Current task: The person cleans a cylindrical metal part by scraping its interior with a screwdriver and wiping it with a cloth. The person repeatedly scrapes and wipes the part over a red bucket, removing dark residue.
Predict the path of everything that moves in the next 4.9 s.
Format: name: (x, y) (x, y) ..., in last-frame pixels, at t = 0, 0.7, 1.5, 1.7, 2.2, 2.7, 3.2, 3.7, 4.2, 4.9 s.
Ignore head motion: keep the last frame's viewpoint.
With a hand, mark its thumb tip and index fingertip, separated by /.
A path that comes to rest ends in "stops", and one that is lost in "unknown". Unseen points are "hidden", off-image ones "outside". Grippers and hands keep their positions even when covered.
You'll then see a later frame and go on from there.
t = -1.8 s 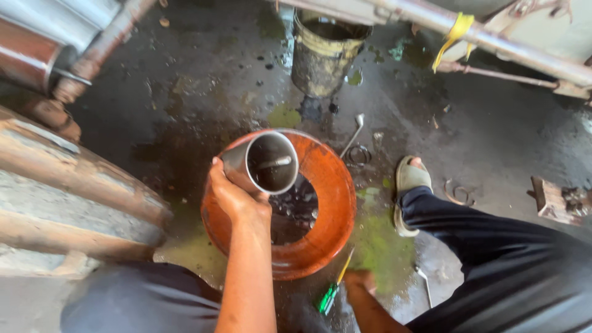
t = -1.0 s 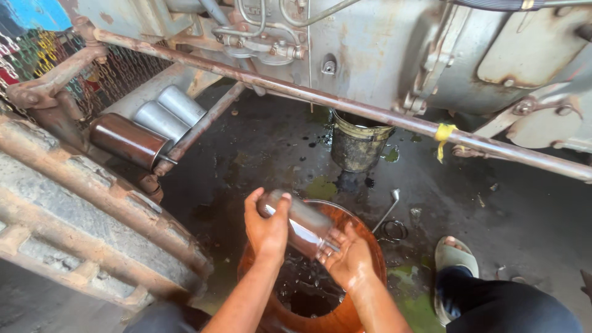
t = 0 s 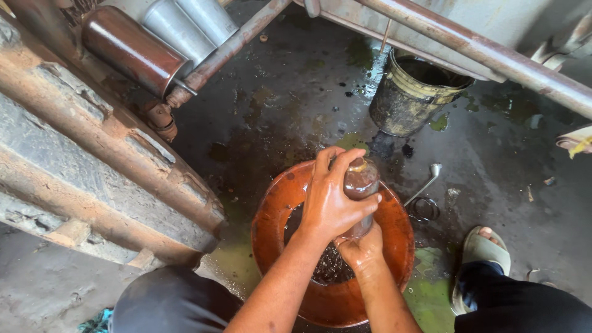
cylindrical metal filter housing with central rod: (359, 196) (350, 178) (354, 197) (356, 193) (362, 195) (363, 198) (359, 204) (358, 198) (356, 201) (355, 183)
small blue cloth: hidden (355, 244) (378, 172) (371, 173) (385, 173) (378, 181) (362, 179) (372, 176) (366, 178) (398, 182)
left hand: (376, 198)/(360, 152) (365, 176)/(337, 128) (374, 212)/(341, 151) (371, 217)/(344, 155) (381, 221)/(342, 152) (382, 220)/(339, 155) (378, 218)/(340, 159) (376, 218)/(336, 153) (376, 216)/(336, 155) (376, 209)/(327, 143)
right hand: (366, 204)/(352, 197) (353, 227)/(352, 220) (372, 121)/(374, 162) (363, 119)/(365, 152) (378, 114)/(388, 152) (372, 117)/(381, 158) (352, 116)/(362, 156) (356, 149)/(375, 159) (347, 152)/(370, 163) (404, 175)/(395, 161)

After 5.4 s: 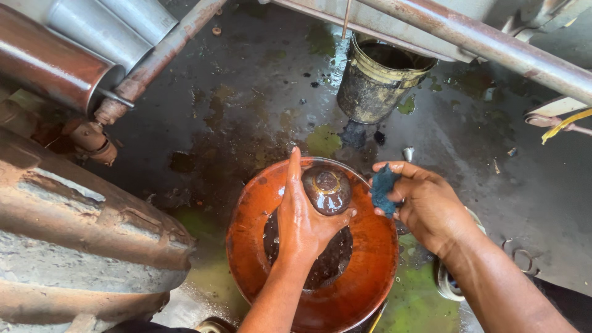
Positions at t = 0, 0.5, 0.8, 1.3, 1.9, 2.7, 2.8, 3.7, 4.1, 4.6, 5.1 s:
cylindrical metal filter housing with central rod: (326, 191) (325, 193) (324, 210) (320, 211) (334, 219) (320, 217) (313, 208) (317, 210) (315, 208) (311, 200) (312, 199)
small blue cloth: (384, 190) (372, 189) (369, 180) (327, 189) (346, 159) (344, 186) (348, 190) (325, 193) (344, 183) (359, 189) (354, 187)
left hand: (354, 213)/(290, 148) (352, 214)/(290, 149) (347, 201)/(275, 153) (313, 179)/(262, 152) (311, 178)/(275, 145) (279, 174)/(273, 147) (264, 167)/(267, 148) (286, 168)/(274, 162) (276, 168)/(278, 162) (253, 167)/(287, 157) (283, 165)/(282, 159)
right hand: (391, 191)/(376, 171) (381, 202)/(365, 170) (373, 187)/(364, 164) (356, 195)/(329, 191) (367, 181)/(349, 160) (381, 187)/(352, 187) (377, 216)/(347, 188) (349, 230)/(320, 208) (346, 215)/(342, 190) (350, 218)/(351, 196) (364, 207)/(357, 186)

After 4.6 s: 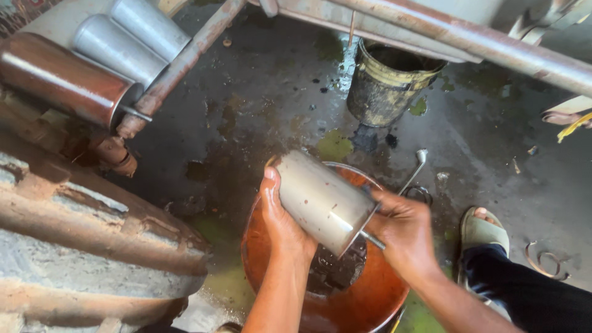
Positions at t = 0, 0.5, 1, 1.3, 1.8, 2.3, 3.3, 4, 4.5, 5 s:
cylindrical metal filter housing with central rod: (322, 203) (323, 202) (316, 198) (317, 195) (326, 208) (353, 228) (352, 235) (358, 238) (349, 238) (351, 212)
small blue cloth: (369, 191) (364, 189) (366, 192) (354, 225) (369, 215) (379, 198) (370, 194) (363, 207) (372, 215) (396, 200)
left hand: (264, 173)/(297, 161) (293, 170)/(292, 164) (278, 168)/(283, 157) (301, 175)/(275, 156) (314, 181)/(281, 160) (357, 201)/(319, 166) (348, 210)/(323, 172) (351, 217)/(343, 200) (315, 232)/(341, 240) (302, 191)/(316, 212)
right hand: (361, 219)/(361, 198) (375, 209)/(367, 188) (381, 213)/(371, 189) (359, 279)/(343, 261) (364, 221)/(363, 197) (382, 183)/(369, 187) (376, 168)/(342, 177) (367, 192)/(364, 213) (377, 193)/(361, 195) (393, 177)/(375, 177)

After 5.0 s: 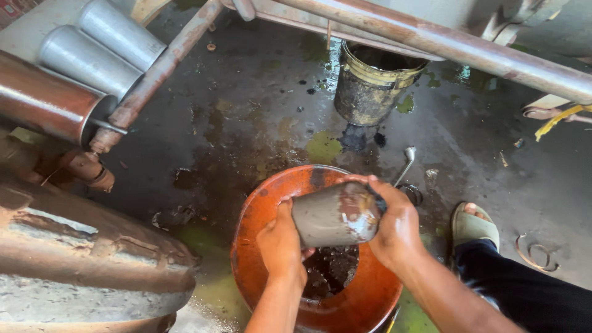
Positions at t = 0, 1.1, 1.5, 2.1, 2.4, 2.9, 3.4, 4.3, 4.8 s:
cylindrical metal filter housing with central rod: (335, 216) (327, 246) (361, 273) (362, 277) (380, 289) (381, 286) (381, 277) (382, 279) (384, 281)
small blue cloth: (379, 202) (350, 239) (341, 251) (341, 242) (371, 231) (366, 218) (364, 213) (358, 219) (359, 225)
left hand: (285, 196)/(300, 217) (316, 199)/(323, 221) (307, 194)/(345, 232) (305, 196)/(343, 242) (363, 234)/(364, 249) (357, 217)/(344, 255) (351, 213)/(342, 246) (349, 212)/(340, 244) (344, 224)/(335, 255)
right hand: (375, 178)/(357, 179) (320, 264)/(330, 205) (322, 275)/(349, 196) (335, 221)/(334, 241) (361, 211)/(337, 239) (355, 192)/(336, 225) (354, 195)/(336, 226) (345, 200)/(342, 223) (347, 206)/(338, 218)

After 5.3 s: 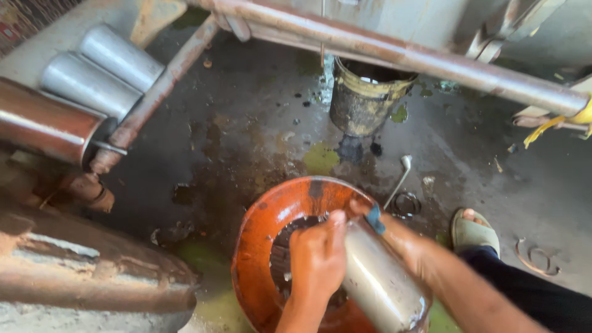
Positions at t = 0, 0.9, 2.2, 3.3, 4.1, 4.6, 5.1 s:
cylindrical metal filter housing with central rod: (381, 279) (379, 269) (342, 267) (320, 234) (324, 243) (328, 247) (358, 230)
small blue cloth: (374, 218) hidden (383, 253) (369, 241) (371, 245) (378, 258) (430, 248)
left hand: (340, 216)/(338, 247) (357, 204)/(348, 220) (290, 199)/(293, 241) (261, 199)/(278, 224) (280, 212)/(289, 229) (268, 204)/(288, 236) (289, 194)/(296, 238)
right hand: (360, 209)/(344, 227) (353, 206)/(343, 221) (361, 223)/(330, 263) (356, 225)/(324, 246) (367, 215)/(349, 215) (376, 230)/(366, 212) (426, 208)/(391, 200)

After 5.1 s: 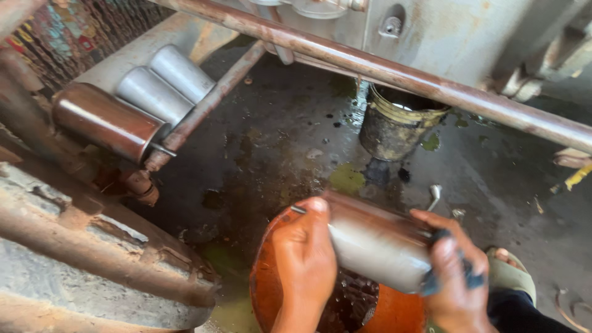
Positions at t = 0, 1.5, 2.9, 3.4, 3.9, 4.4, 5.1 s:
cylindrical metal filter housing with central rod: (377, 244) (363, 267) (369, 244) (385, 285) (355, 259) (334, 232) (322, 230)
small blue cloth: (449, 270) (411, 264) (404, 247) (417, 220) (407, 223) (374, 288) (367, 306)
left hand: (315, 203)/(318, 245) (328, 230)/(328, 266) (364, 231)/(351, 255) (344, 236)/(370, 235) (310, 232)/(344, 226) (289, 213)/(316, 206) (274, 219)/(304, 204)
right hand: (446, 229)/(412, 219) (404, 249)/(377, 269) (400, 232)/(364, 245) (399, 207)/(385, 210) (398, 204)/(391, 199) (368, 276)/(359, 261) (353, 294)/(351, 287)

